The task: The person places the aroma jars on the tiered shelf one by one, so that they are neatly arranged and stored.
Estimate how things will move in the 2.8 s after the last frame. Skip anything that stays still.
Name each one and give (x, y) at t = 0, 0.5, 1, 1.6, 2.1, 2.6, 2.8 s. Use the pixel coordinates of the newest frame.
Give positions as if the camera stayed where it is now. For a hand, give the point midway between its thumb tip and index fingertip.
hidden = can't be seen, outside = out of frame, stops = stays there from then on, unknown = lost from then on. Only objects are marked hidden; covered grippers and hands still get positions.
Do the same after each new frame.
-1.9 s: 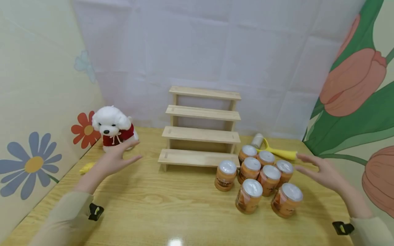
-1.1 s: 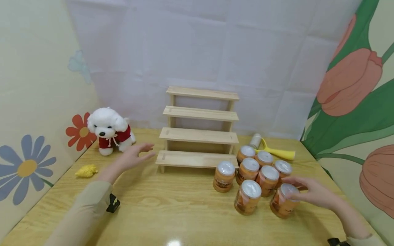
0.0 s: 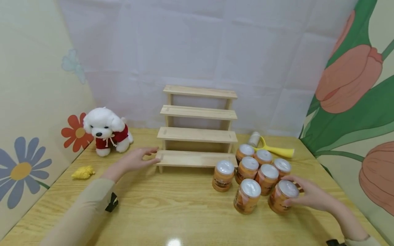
orange aroma jar with silver lid: (283, 197) (282, 198) (286, 189) (274, 163) (258, 143) (241, 118) (232, 109)
right hand: (268, 188) (269, 190) (272, 181) (261, 155) (246, 133) (228, 111) (221, 101)

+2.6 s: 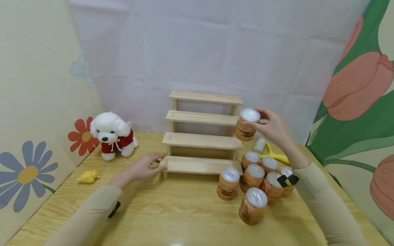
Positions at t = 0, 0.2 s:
orange aroma jar with silver lid: (247, 124) (238, 115)
right hand: (234, 116) (227, 107)

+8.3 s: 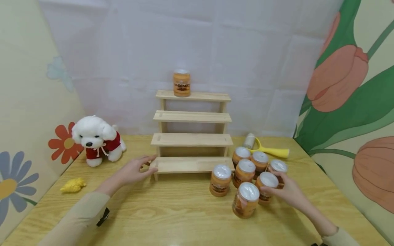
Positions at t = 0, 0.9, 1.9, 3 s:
orange aroma jar with silver lid: (266, 187) (265, 160) (235, 111) (214, 89)
right hand: (252, 178) (252, 150) (226, 101) (205, 80)

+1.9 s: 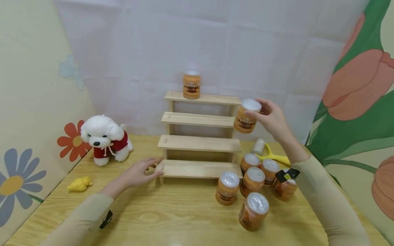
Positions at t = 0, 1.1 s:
orange aroma jar with silver lid: (247, 116) (226, 92)
right hand: (237, 105) (216, 82)

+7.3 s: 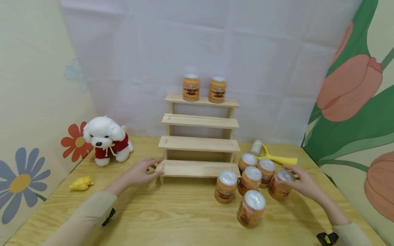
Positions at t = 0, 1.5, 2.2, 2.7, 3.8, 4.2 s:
orange aroma jar with silver lid: (281, 184) (282, 188) (281, 169) (265, 152) (218, 122) (203, 115)
right hand: (267, 172) (269, 180) (269, 159) (254, 143) (206, 113) (192, 106)

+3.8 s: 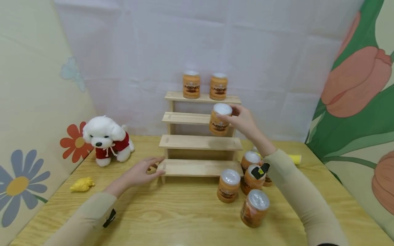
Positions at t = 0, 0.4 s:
orange aroma jar with silver lid: (220, 120) (205, 113)
right hand: (207, 111) (192, 104)

